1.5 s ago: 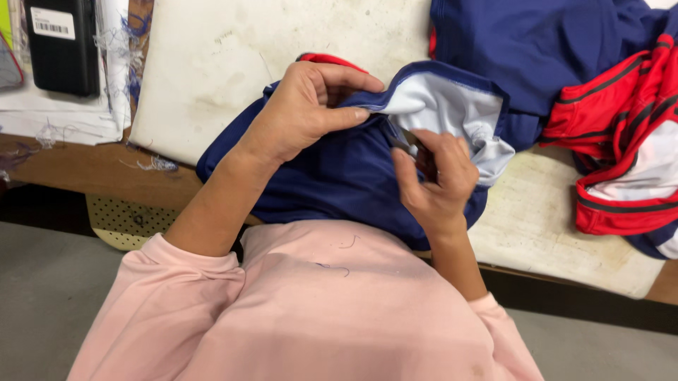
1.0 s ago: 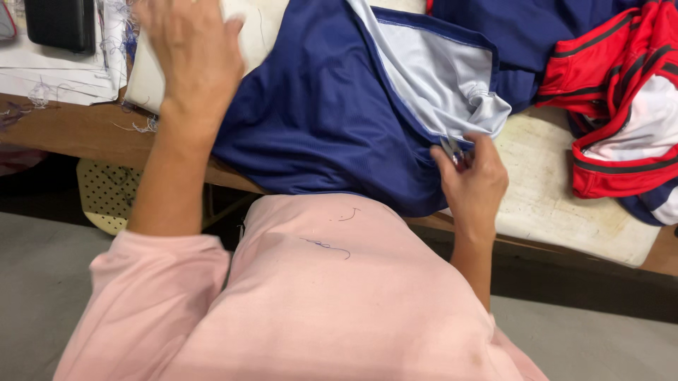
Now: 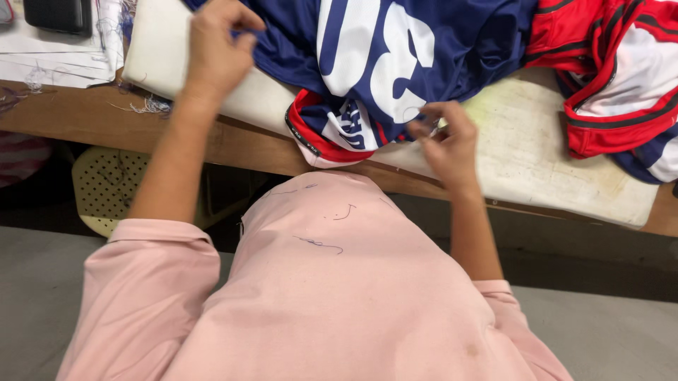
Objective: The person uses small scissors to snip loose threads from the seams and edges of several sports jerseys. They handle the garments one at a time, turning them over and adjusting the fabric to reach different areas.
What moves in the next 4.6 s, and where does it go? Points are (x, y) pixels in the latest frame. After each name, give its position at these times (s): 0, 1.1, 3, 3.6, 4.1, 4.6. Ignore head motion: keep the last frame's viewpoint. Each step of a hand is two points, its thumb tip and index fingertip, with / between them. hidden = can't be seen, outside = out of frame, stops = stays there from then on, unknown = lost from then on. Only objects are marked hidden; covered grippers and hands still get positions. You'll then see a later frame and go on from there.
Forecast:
navy, red and white number 30 jersey: (366, 58) (360, 70) (321, 107) (318, 112) (308, 107) (316, 82)
small thread scissors: (432, 126) (454, 116) (492, 154) (593, 118) (411, 169) (495, 44)
left hand: (256, 33)/(262, 20) (407, 142)/(401, 128) (272, 65)/(268, 44) (329, 81)/(346, 74) (318, 79)/(307, 44) outside
right hand: (418, 124)/(426, 111) (451, 116)/(459, 121) (468, 152)/(483, 132) (557, 113)/(559, 123) (408, 178)/(416, 166) (465, 47)/(481, 36)

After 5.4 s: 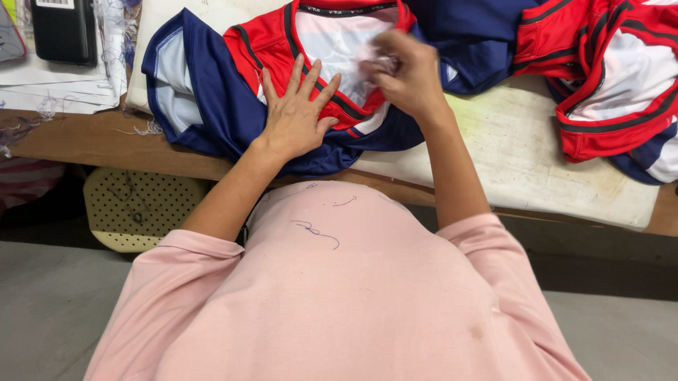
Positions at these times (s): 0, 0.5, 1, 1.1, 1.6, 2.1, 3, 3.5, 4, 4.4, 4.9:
navy, red and white number 30 jersey: (291, 90) (295, 89) (307, 94) (304, 94) (297, 93) (299, 100) (292, 100) (288, 101) (309, 110) (306, 108) (299, 112)
small thread scissors: (381, 64) (414, 11) (454, 47) (462, 54) (446, 98) (463, 100) (419, 125) (427, 121) (499, 120) (380, 106) (445, 109)
left hand: (337, 121)/(338, 77) (387, 90)/(378, 50) (358, 57)/(352, 21) (357, 77)/(355, 22) (402, 108)/(408, 91) (407, 109)/(399, 99) (395, 110)/(395, 104) (378, 102)/(389, 85) (256, 99)/(257, 75) (280, 75)/(273, 64) (291, 91)/(295, 73)
right hand: (385, 57)/(384, 44) (396, 9)/(408, 8) (477, 25)/(485, 27) (453, 58)/(456, 57) (419, 105)/(427, 102) (431, 106)/(437, 104) (408, 120)/(418, 120) (404, 122)/(422, 111) (479, 122)/(486, 119) (382, 108)/(383, 102) (427, 103)/(433, 107)

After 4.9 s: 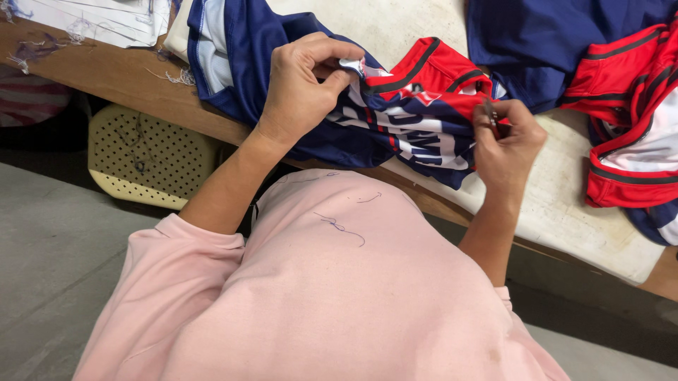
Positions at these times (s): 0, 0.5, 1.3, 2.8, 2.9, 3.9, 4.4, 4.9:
navy, red and white number 30 jersey: (350, 95) (359, 95) (357, 97) (363, 107) (361, 103) (433, 83) (364, 81) (385, 68)
small thread scissors: (493, 120) (452, 128) (427, 106) (479, 157) (535, 153) (455, 179) (417, 191) (514, 97)
left hand: (351, 72)/(362, 55) (357, 92)/(361, 70) (359, 95)/(370, 63) (316, 61)/(302, 62) (299, 41)/(279, 51) (268, 35)/outside (271, 134)/(273, 108) unknown
right hand: (476, 110)/(480, 116) (431, 121)/(433, 117) (405, 92)/(416, 89) (468, 154)/(485, 147) (515, 138)/(516, 143) (581, 132)/(585, 120) (421, 195)/(425, 181) (505, 89)/(495, 89)

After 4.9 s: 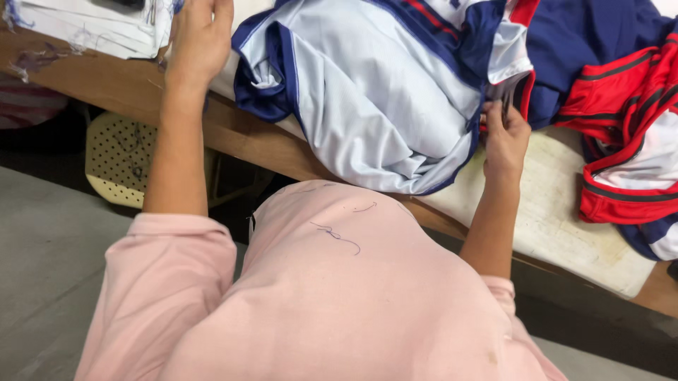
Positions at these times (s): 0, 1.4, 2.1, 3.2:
small thread scissors: (506, 108) (510, 151) (518, 154) (439, 158)
right hand: (497, 101)/(488, 100) (493, 149)/(492, 147) (499, 155)/(504, 152) (419, 151)/(450, 129)

